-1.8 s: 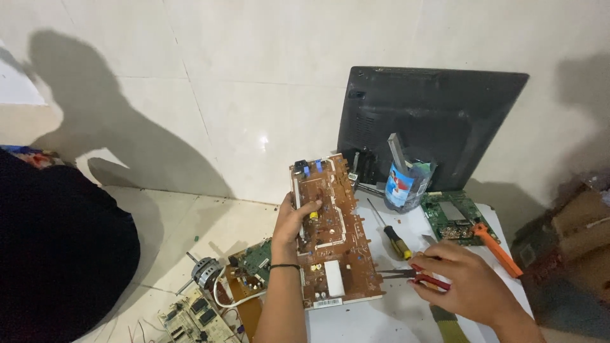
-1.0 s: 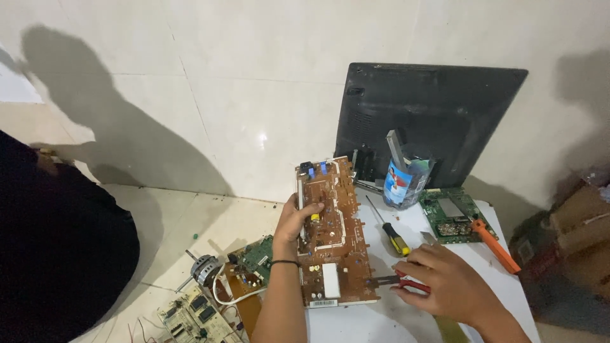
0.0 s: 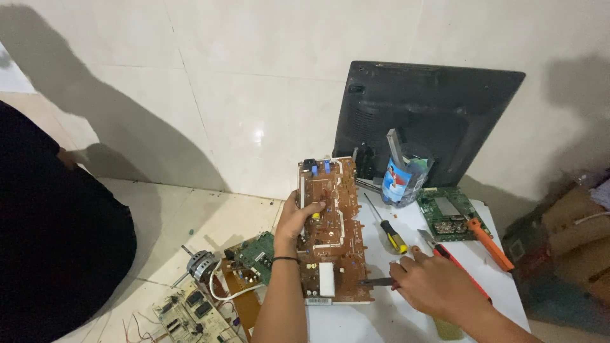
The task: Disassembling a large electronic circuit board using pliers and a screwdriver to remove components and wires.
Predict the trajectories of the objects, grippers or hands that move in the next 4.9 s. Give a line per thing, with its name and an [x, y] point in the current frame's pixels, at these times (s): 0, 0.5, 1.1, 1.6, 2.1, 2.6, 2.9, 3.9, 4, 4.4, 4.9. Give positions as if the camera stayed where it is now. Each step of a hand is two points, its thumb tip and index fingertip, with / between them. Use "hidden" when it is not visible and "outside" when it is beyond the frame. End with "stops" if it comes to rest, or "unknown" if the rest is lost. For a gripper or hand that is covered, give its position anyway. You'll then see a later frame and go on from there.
red-handled needle-nose pliers: [392, 281] [393, 285] [392, 285] [398, 285] [395, 284] [393, 284] [392, 284] [393, 285] [385, 285] [396, 285] [407, 301]
right hand: [402, 282]/[406, 273] [398, 290]/[402, 278] [401, 291]/[397, 277] [405, 290]/[407, 278] [410, 284]/[410, 275] [407, 282]/[412, 280] [404, 281]/[411, 276] [415, 278]/[418, 279] [418, 274]/[420, 277] [414, 280]/[414, 273] [410, 318]/[426, 318]

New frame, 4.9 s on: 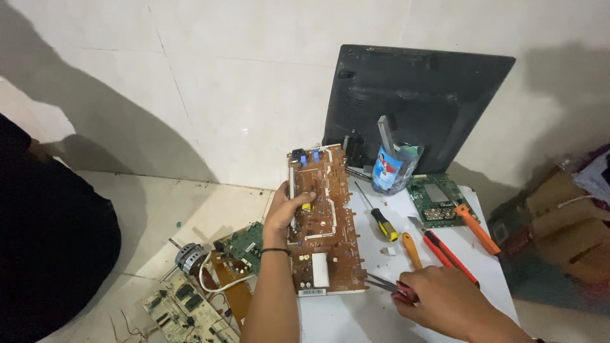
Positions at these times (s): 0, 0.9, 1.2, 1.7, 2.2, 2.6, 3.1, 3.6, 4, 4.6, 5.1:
red-handled needle-nose pliers: [396, 289] [392, 296] [384, 296] [382, 289] [381, 287] [394, 290] [385, 297] [379, 286] [370, 283] [432, 165] [415, 193]
right hand: [399, 305]/[415, 304] [389, 303]/[388, 314] [380, 300]/[378, 316] [376, 292]/[383, 314] [382, 297]/[396, 306] [390, 300]/[393, 311] [379, 295]/[379, 317] [373, 293]/[383, 310] [389, 300]/[386, 291] [432, 175]/[447, 188] [442, 173]/[450, 160]

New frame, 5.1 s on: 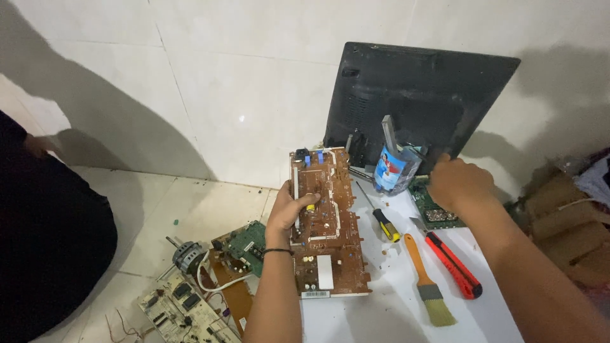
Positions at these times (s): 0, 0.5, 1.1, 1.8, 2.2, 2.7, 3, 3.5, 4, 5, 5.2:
red-handled needle-nose pliers: [416, 196] [398, 223] [376, 285] [378, 283] [377, 282] [380, 279] [383, 281] [385, 289] [377, 288] [376, 280] [376, 279]
left hand: [323, 198]/[292, 184] [313, 197]/[287, 184] [313, 196]/[285, 184] [316, 199]/[297, 183] [314, 198]/[293, 183] [314, 199]/[304, 185] [314, 199]/[298, 183] [313, 198]/[300, 183] [313, 197]/[297, 181] [311, 196]/[286, 183] [312, 198]/[299, 182]
right hand: [443, 177]/[451, 164] [392, 225]/[395, 230] [369, 284]/[373, 304] [368, 283]/[383, 302] [368, 277]/[379, 297] [371, 282]/[385, 303] [387, 283]/[379, 279] [377, 298]/[372, 302] [363, 289]/[363, 305] [368, 274]/[366, 281] [368, 277]/[370, 279]

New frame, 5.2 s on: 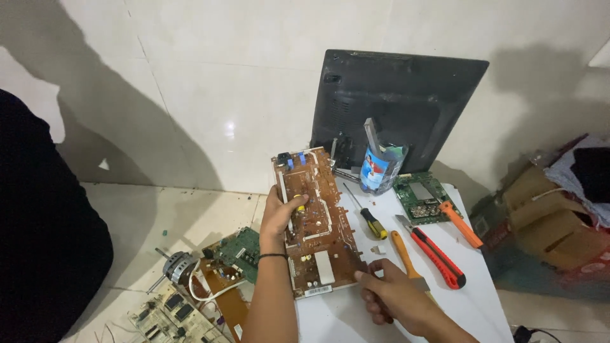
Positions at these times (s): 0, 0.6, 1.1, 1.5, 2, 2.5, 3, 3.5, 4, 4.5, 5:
red-handled needle-nose pliers: [369, 274] [365, 262] [369, 269] [375, 277] [369, 274] [364, 270] [359, 268] [355, 256] [380, 229] [405, 170] [413, 190]
left hand: [303, 199]/[290, 185] [307, 200]/[294, 186] [307, 200]/[297, 186] [307, 200]/[297, 187] [307, 200]/[297, 187] [306, 201]/[297, 188] [306, 200]/[294, 186] [306, 200]/[288, 184] [306, 200]/[297, 186] [323, 198]/[286, 187] [319, 192]/[283, 186]
right hand: [360, 273]/[363, 275] [370, 275]/[377, 284] [367, 274]/[364, 286] [372, 283]/[370, 277] [373, 285]/[374, 272] [371, 283]/[370, 267] [357, 278]/[368, 277] [358, 261]/[372, 290] [381, 226]/[379, 256] [402, 151]/[396, 170] [395, 188]/[396, 188]

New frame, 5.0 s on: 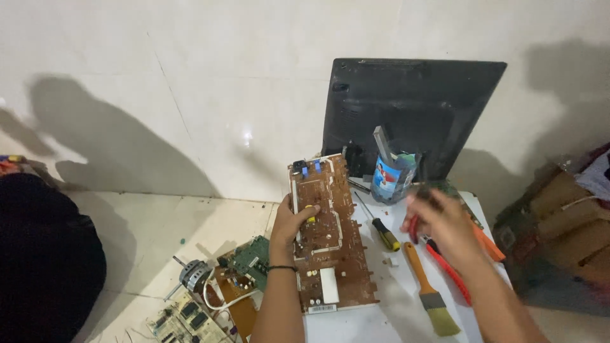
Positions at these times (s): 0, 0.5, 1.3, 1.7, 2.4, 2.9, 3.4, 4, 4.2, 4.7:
large brown circuit board: [327, 232] [333, 221] [336, 234] [341, 240] [345, 243] [348, 246] [344, 250] [354, 249] [346, 251] [361, 268]
red-handled needle-nose pliers: [424, 200] [382, 229] [385, 232] [387, 232] [388, 229] [390, 230] [402, 224] stops
left hand: [328, 203]/[292, 195] [322, 200]/[310, 182] [303, 191]/[304, 187] [306, 190]/[294, 191] [309, 189]/[310, 183] [311, 189]/[312, 188] [315, 197]/[292, 191] [334, 204]/[327, 188] [324, 206]/[316, 191] [332, 202]/[319, 188]
right hand: [406, 199]/[406, 198] [364, 260]/[365, 239] [375, 250]/[369, 242] [377, 246]/[369, 237] [380, 241]/[372, 233] [381, 242]/[375, 240] [388, 229]/[385, 226] [396, 248]/[398, 222] [399, 249]/[396, 223] [403, 236]/[404, 216]

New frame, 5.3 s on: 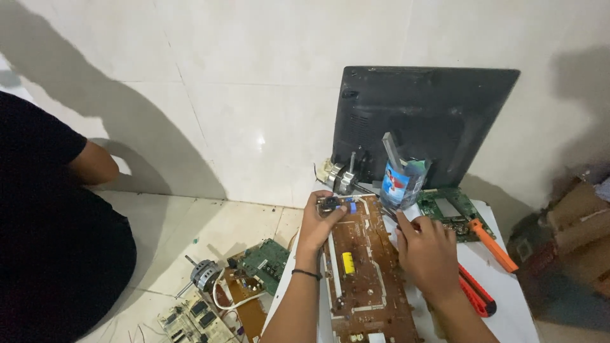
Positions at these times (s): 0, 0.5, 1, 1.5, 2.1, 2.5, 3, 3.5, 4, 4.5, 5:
large brown circuit board: [367, 280] [375, 279] [379, 278] [356, 278] [353, 296] [356, 304] [353, 299] stops
red-handled needle-nose pliers: [402, 222] [400, 219] [391, 217] [402, 228] [412, 237] [399, 239] [413, 240] [416, 236] [417, 237] [409, 239] [414, 237]
left hand: [343, 210]/[332, 195] [346, 211]/[334, 196] [346, 210]/[334, 195] [326, 207]/[320, 193] [340, 222]/[337, 208] [347, 228]/[344, 212] [338, 223]/[335, 208] [340, 220]/[337, 205] [344, 224]/[341, 208] stops
right hand: [400, 232]/[402, 212] [405, 238]/[400, 210] [390, 230]/[392, 209] [396, 234]/[399, 216] [408, 242]/[404, 229] [395, 242]/[391, 232] [410, 245]/[405, 231] [418, 245]/[413, 229] [419, 244]/[409, 228] [410, 243]/[405, 233] [409, 246]/[405, 236]

